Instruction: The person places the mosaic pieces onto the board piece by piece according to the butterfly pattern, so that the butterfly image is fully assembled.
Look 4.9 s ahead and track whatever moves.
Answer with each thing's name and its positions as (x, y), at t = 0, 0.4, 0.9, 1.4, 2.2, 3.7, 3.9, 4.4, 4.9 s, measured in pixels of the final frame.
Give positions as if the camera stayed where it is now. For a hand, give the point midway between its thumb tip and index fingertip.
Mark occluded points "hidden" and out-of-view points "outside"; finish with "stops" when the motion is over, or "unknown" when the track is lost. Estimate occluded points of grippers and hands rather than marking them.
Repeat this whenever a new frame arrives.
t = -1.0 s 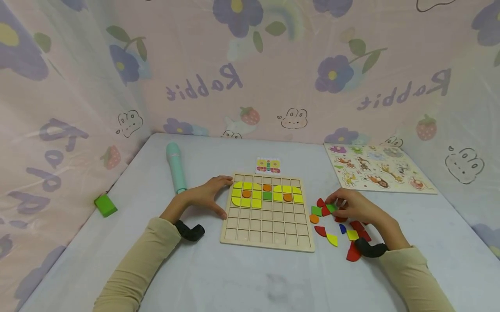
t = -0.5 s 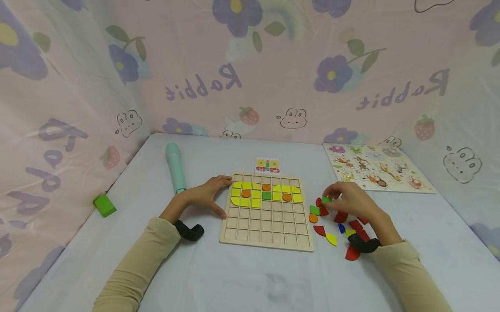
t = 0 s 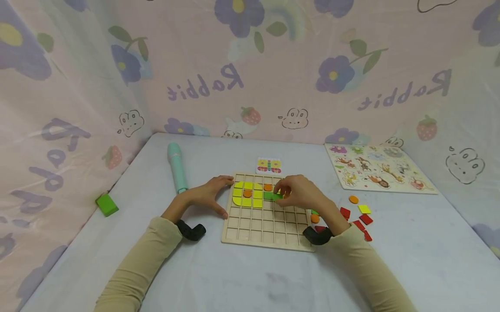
green square tile: (277, 197) (268, 203) stops
right hand: (278, 200) (269, 206) (269, 207) (270, 205) (321, 211) (323, 209) (333, 203) (367, 205) (366, 210)

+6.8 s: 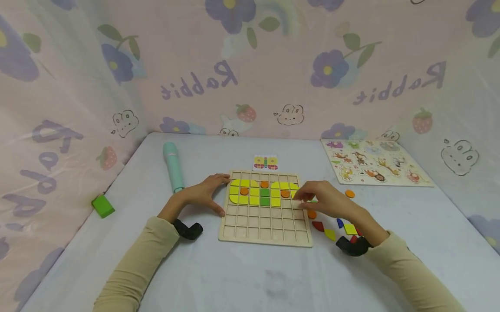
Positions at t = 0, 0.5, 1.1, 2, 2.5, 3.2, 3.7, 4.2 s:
yellow square tile: (350, 230) (349, 229) (351, 228) (289, 203) stops
right hand: (300, 206) (349, 231) (352, 231) (291, 205) (287, 205) (299, 207) (332, 236) (332, 231)

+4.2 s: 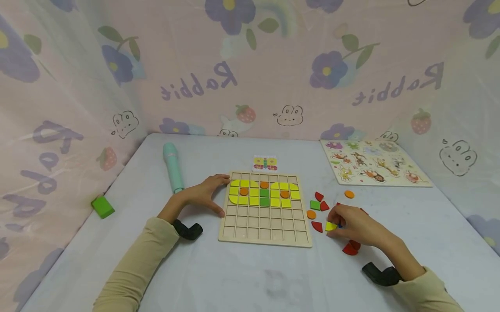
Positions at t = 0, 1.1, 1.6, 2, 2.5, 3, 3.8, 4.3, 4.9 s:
yellow quarter-circle tile: (331, 226) (297, 203) stops
red quarter-circle tile: (319, 197) (319, 197) (319, 197) (319, 197) (319, 197) (319, 197) (319, 194) (283, 191) (233, 205)
right hand: (332, 231) (298, 207) (297, 207) (296, 207) (316, 195) (321, 197) (321, 198) (284, 195) (234, 209)

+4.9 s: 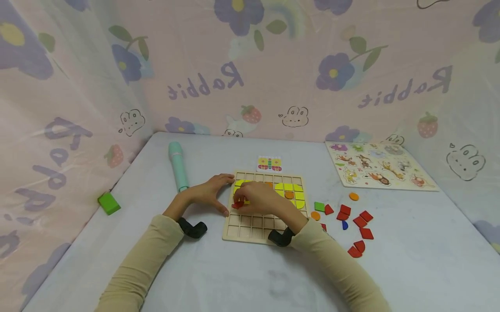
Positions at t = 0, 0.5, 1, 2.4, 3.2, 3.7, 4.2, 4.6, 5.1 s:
red square tile: (345, 210) (345, 210) (345, 210) (345, 210) (339, 202) (275, 197) (249, 208) stops
red quarter-circle tile: (354, 252) (354, 252) (354, 252) (354, 252) (354, 252) (331, 257) hidden hidden hidden
red quarter-circle tile: (359, 246) (359, 246) (359, 246) (359, 246) (359, 246) (347, 269) hidden hidden hidden
right hand: (238, 209) (236, 212) (236, 212) (347, 209) (340, 206) (277, 201) (249, 210) (247, 212) (251, 210)

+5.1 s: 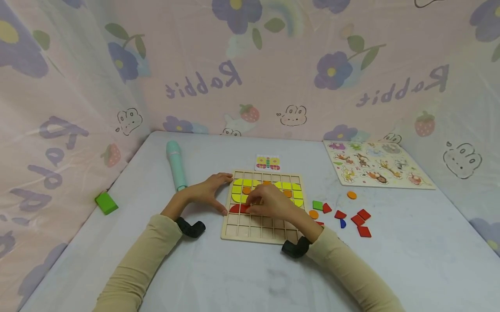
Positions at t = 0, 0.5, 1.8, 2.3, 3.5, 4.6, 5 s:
red square tile: (364, 215) hidden (365, 211) (357, 202) (257, 209) stops
right hand: (249, 209) (309, 199) (366, 211) (358, 206) (258, 210) (291, 197) (315, 204)

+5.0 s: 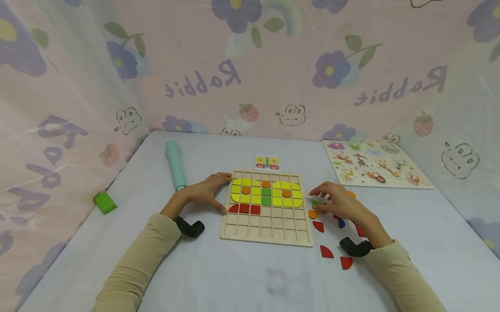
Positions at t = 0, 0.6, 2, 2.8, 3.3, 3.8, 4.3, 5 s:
green square tile: (316, 205) (317, 203) (266, 209) stops
red square tile: (357, 219) (357, 219) (357, 219) (357, 219) (357, 219) (357, 219) (355, 216) (286, 210)
right hand: (315, 203) (318, 205) (267, 212) (327, 206) (328, 210) (356, 216) (355, 219) (287, 214)

